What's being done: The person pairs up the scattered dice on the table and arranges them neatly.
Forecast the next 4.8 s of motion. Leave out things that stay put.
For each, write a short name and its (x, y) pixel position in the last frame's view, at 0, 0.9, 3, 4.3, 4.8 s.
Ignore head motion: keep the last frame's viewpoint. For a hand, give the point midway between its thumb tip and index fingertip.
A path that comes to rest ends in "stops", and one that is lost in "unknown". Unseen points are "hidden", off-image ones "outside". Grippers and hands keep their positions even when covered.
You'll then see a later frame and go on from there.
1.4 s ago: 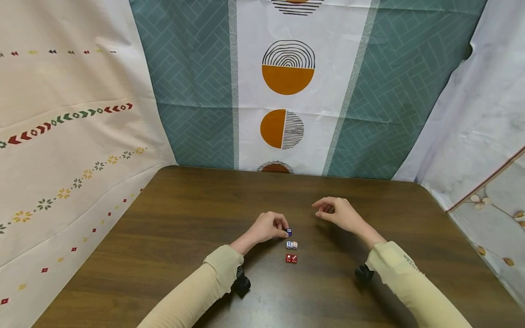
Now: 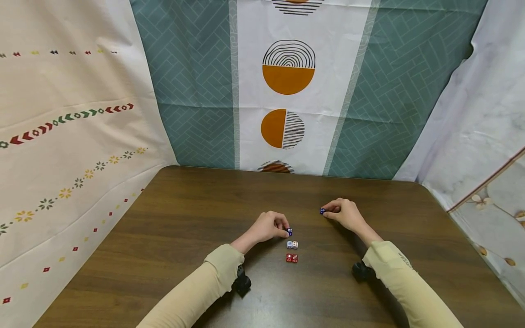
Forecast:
blue die with white pips: (322, 211) (304, 223) (295, 233) stops
right hand: (322, 213) (303, 225) (294, 235) stops

